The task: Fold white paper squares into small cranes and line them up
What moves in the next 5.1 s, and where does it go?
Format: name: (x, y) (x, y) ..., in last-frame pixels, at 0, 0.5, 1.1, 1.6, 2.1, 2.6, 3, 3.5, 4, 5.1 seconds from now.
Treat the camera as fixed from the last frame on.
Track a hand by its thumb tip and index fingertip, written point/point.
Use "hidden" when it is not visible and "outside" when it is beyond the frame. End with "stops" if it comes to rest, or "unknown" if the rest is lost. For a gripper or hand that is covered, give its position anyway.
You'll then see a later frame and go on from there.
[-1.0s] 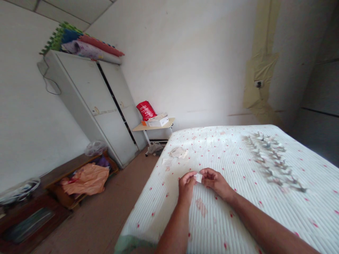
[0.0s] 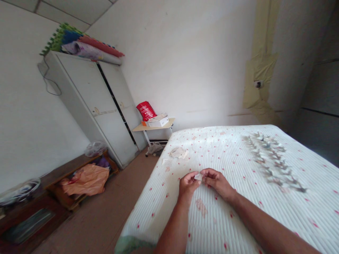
left hand: (201, 182)/(198, 173) (200, 183)/(198, 174) (198, 179)/(198, 175) (198, 179)/(197, 178) (199, 178)/(198, 182) (199, 180)/(201, 182) (201, 184)/(203, 181) (199, 180)/(201, 178) (202, 185)/(206, 178) (199, 178)/(201, 177)
right hand: (203, 179)/(201, 176) (202, 179)/(202, 176) (201, 182)/(201, 179) (202, 177)/(202, 180) (201, 179)/(201, 181) (200, 180)/(204, 183) (201, 180)/(204, 183) (201, 178)/(204, 182) (201, 180)/(202, 182) (200, 178)/(201, 182)

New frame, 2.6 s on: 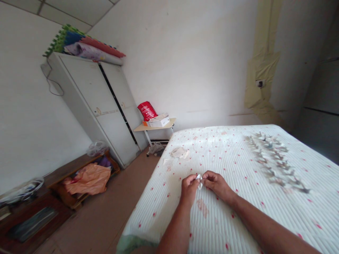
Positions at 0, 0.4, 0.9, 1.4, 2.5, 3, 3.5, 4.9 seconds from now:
left hand: (200, 180)/(202, 182) (202, 184)/(204, 181) (200, 180)/(202, 178) (203, 185)/(207, 178) (200, 178)/(202, 177) (200, 178)/(201, 179) (201, 179)/(203, 181) (203, 184)/(195, 168)

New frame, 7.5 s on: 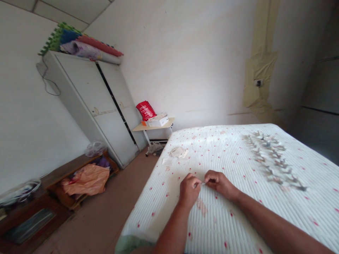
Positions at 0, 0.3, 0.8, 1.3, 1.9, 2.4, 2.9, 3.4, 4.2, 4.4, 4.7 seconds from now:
left hand: (197, 185)/(202, 185) (201, 188)/(202, 193) (203, 196)/(205, 192) (204, 197)/(206, 192) (204, 199)/(206, 193) (204, 199)/(206, 193) (205, 199)/(206, 193) (201, 199)/(200, 196) (198, 189)/(197, 187) (193, 187)/(195, 186) (192, 185)/(194, 184)
right hand: (207, 183)/(206, 185) (209, 187)/(209, 194) (211, 181)/(210, 184) (212, 183)/(210, 184) (208, 181)/(206, 180) (210, 186)/(208, 188) (213, 182)/(206, 184) (210, 186)/(208, 193) stops

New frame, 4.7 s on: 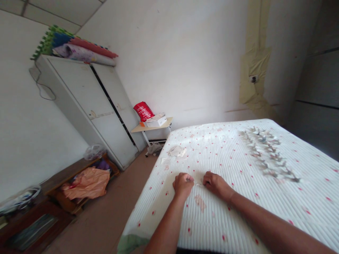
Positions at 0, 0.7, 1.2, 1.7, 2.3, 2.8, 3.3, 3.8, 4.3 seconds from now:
left hand: (191, 183)/(192, 181) (195, 184)/(195, 181) (195, 181)/(194, 181) (198, 184)/(195, 182) (193, 184)/(194, 182) (193, 185)/(195, 182) (195, 189)/(202, 182) (198, 185)/(203, 182) (197, 184)/(201, 176)
right hand: (207, 183)/(205, 188) (208, 183)/(206, 188) (208, 183)/(206, 188) (208, 182)/(204, 188) (207, 182)/(205, 186) (210, 180)/(208, 184) (216, 184)/(208, 183) (214, 184)/(206, 182) (206, 180)/(204, 179)

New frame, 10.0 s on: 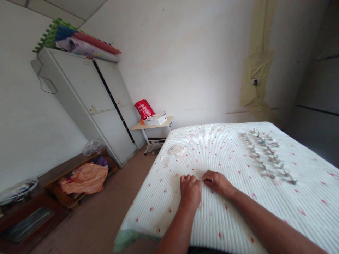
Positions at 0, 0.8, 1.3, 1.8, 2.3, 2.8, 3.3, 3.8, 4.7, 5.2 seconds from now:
left hand: (200, 183)/(200, 187) (198, 184)/(200, 186) (197, 183)/(198, 185) stops

